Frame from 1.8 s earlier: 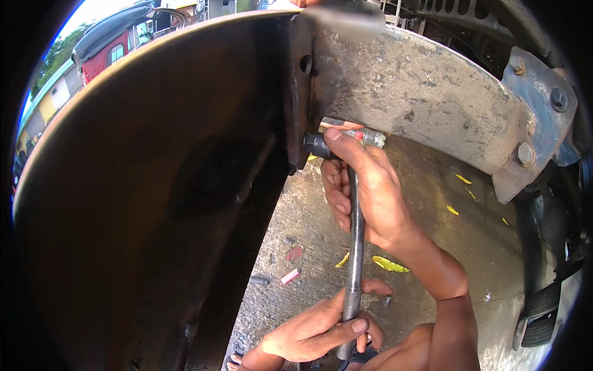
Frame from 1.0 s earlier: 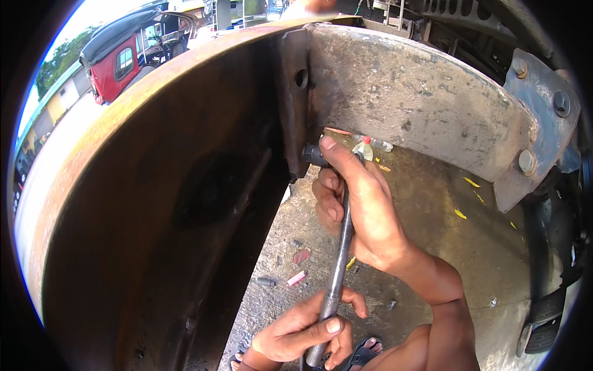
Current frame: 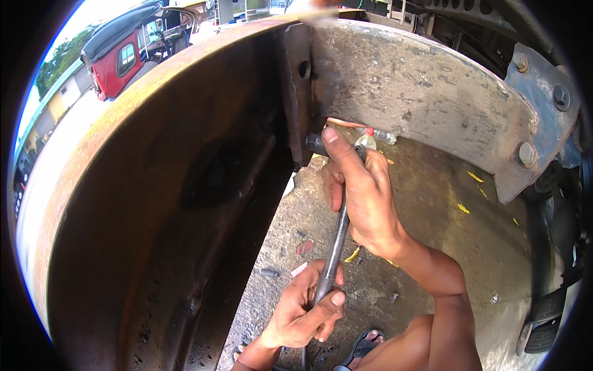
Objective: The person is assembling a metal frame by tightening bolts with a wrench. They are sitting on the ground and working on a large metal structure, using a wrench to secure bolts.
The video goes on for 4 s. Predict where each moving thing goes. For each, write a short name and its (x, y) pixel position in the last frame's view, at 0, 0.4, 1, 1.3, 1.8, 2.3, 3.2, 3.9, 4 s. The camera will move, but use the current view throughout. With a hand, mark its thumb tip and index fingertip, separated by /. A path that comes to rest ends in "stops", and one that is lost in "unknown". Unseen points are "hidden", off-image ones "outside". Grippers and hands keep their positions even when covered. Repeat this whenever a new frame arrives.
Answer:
steel breaker bar wrench: (337, 237) (359, 240) (374, 247) (377, 236) (390, 241) (369, 226) (346, 218) (331, 226) (329, 223)
black wrench socket: (320, 145) (323, 143) (317, 143) (320, 146) (334, 146) (322, 165) (311, 187) (292, 195) (290, 194)
left hand: (343, 294)/(341, 276) (378, 301)/(376, 272) (397, 322)/(393, 268) (405, 291)/(398, 255) (410, 276)/(410, 267) (386, 257)/(383, 264) (376, 259)/(378, 253) (365, 279)/(372, 261) (362, 279)/(368, 262)
right hand: (329, 131)/(344, 189) (333, 130)/(352, 173) (337, 128)/(350, 177) (331, 139)/(336, 183) (353, 143)/(338, 179) (329, 183)/(321, 184) (316, 208)/(316, 192) (280, 221)/(303, 208) (280, 219)/(303, 207)

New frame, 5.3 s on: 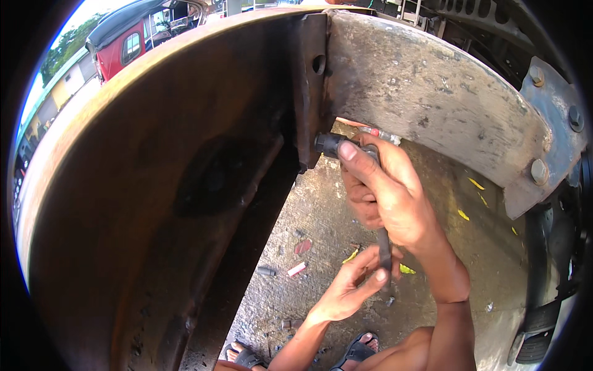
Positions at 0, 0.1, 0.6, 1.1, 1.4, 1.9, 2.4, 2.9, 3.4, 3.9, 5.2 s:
steel breaker bar wrench: (381, 223) (379, 227) (373, 207) (366, 162) (363, 160) (361, 216) (358, 234) (359, 238) (359, 234) (361, 233) (371, 223)
black wrench socket: (333, 145) (334, 145) (327, 140) (329, 137) (333, 138) (354, 210) (349, 260) (353, 269) (353, 268) (354, 266) (340, 142)
left hand: (386, 274)/(399, 257) (377, 281)/(395, 271) (382, 247)/(391, 254) (362, 220)/(365, 199) (364, 209)/(364, 195) (348, 248)/(342, 239) (305, 248)/(304, 247) (299, 231)/(298, 230) (268, 270)/(270, 263) (235, 340)/(232, 324) (307, 322)/(313, 305)
right hand: (341, 148)/(338, 169) (339, 146)/(337, 158) (331, 147)/(341, 169) (327, 149)/(339, 153) (323, 159)/(343, 150) (351, 216)/(357, 215) (356, 261)/(354, 251) (358, 273)/(356, 259) (351, 258)/(356, 245) (362, 260)/(355, 261) (376, 160)/(338, 162)

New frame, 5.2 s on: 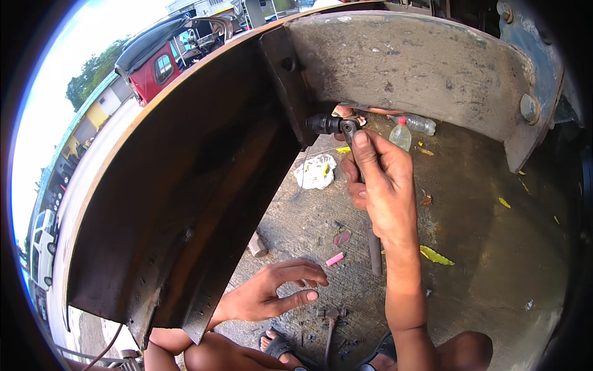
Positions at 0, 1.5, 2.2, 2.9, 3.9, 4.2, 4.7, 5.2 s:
steel breaker bar wrench: (367, 193) (377, 240) (353, 215) (373, 258) (347, 271) (348, 269) (344, 275) (354, 261)
black wrench socket: (327, 124) (399, 171) (351, 156) (467, 198) (335, 124) (329, 125) (318, 124) (314, 125)
left hand: (318, 297)/(327, 282) (363, 285)/(379, 272) (338, 247)/(359, 247) (352, 279)/(354, 262) (329, 289)/(332, 285) (329, 285)/(334, 281) stops
right hand: (357, 133)/(333, 143) (419, 155)/(385, 180) (365, 159)/(355, 145) (483, 209)/(467, 177) (326, 138)/(332, 109) (322, 139)/(327, 110) (300, 138)/(317, 106) (298, 135)/(315, 117)

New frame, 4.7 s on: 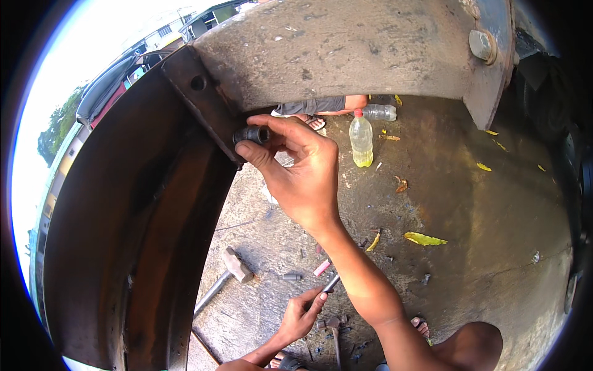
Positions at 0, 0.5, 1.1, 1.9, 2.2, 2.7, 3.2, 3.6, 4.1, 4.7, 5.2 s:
steel breaker bar wrench: (333, 282) (340, 266) (313, 256) (286, 258) (287, 258) (296, 255) (296, 253) (288, 253) (315, 225) (360, 135) (309, 172)
black wrench socket: (257, 135) (251, 137) (336, 187) (312, 203) (315, 205) (327, 195) (326, 199) (309, 211) (323, 155) (266, 126) (270, 130)
left hand: (324, 296)/(325, 290) (322, 294)/(325, 287) (301, 280)/(308, 274) (280, 285)/(275, 273) (279, 286)/(271, 274) (289, 283)/(283, 270) (285, 282)/(279, 269) (280, 283)/(273, 270) (307, 276)/(305, 252) (294, 269)/(300, 259) (270, 265)/(278, 258)
right hand: (242, 154)/(253, 117) (236, 152)/(251, 129) (338, 194)/(334, 175) (311, 207)/(308, 202) (311, 210)/(310, 201) (333, 198)/(325, 179) (319, 205)/(315, 193) (302, 216)/(308, 203) (305, 229)/(302, 206) (347, 136)/(337, 106) (293, 178)/(298, 145)

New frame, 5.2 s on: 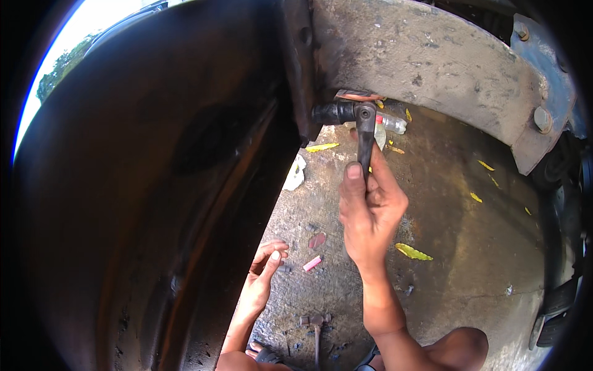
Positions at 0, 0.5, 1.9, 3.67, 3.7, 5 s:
steel breaker bar wrench: (363, 167) (358, 164) (351, 150) (334, 200) (334, 199) (358, 162)
left hand: (278, 254)/(286, 248) (234, 233)/(244, 217) (338, 163)/(349, 164) (320, 261)/(326, 275) (318, 262)/(324, 276) (352, 206)/(351, 197)
right hand: (349, 168)/(354, 136) (342, 158)/(357, 129) (332, 142)/(349, 118) (341, 146)/(324, 176) (341, 146)/(324, 176) (373, 127)/(348, 133)

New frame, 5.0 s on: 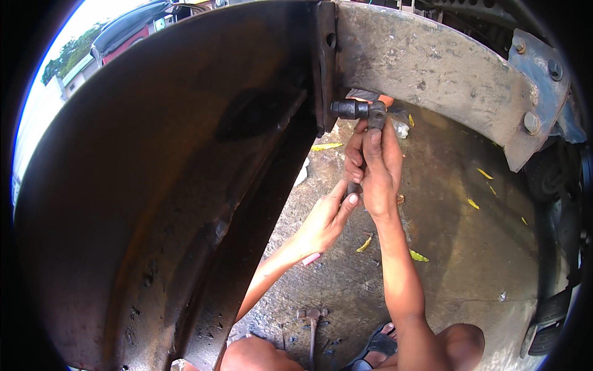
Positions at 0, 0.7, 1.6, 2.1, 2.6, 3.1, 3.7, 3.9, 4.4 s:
steel breaker bar wrench: (364, 158) (378, 191) (360, 188) (367, 121) (359, 191) (364, 185) (375, 187) (367, 198) (370, 119)
black wrench socket: (347, 109) (362, 119) (345, 107) (342, 110) (344, 111) (343, 110) (368, 114) (345, 113) (345, 106)
left hand: (355, 199)/(355, 191) (370, 244)/(373, 251) (370, 223)/(363, 229) (365, 117)/(361, 109) (367, 258)/(363, 257) (373, 226)/(366, 227) (375, 230)/(362, 235) (364, 277)/(367, 275) (371, 130)/(370, 127)
right hand: (380, 125)/(356, 130) (379, 128)/(372, 117) (347, 111)/(347, 121) (335, 125)/(353, 106) (354, 104)/(351, 137) (343, 109)/(355, 140) (378, 109)/(368, 133) (358, 98)/(356, 138) (343, 117)/(357, 105)

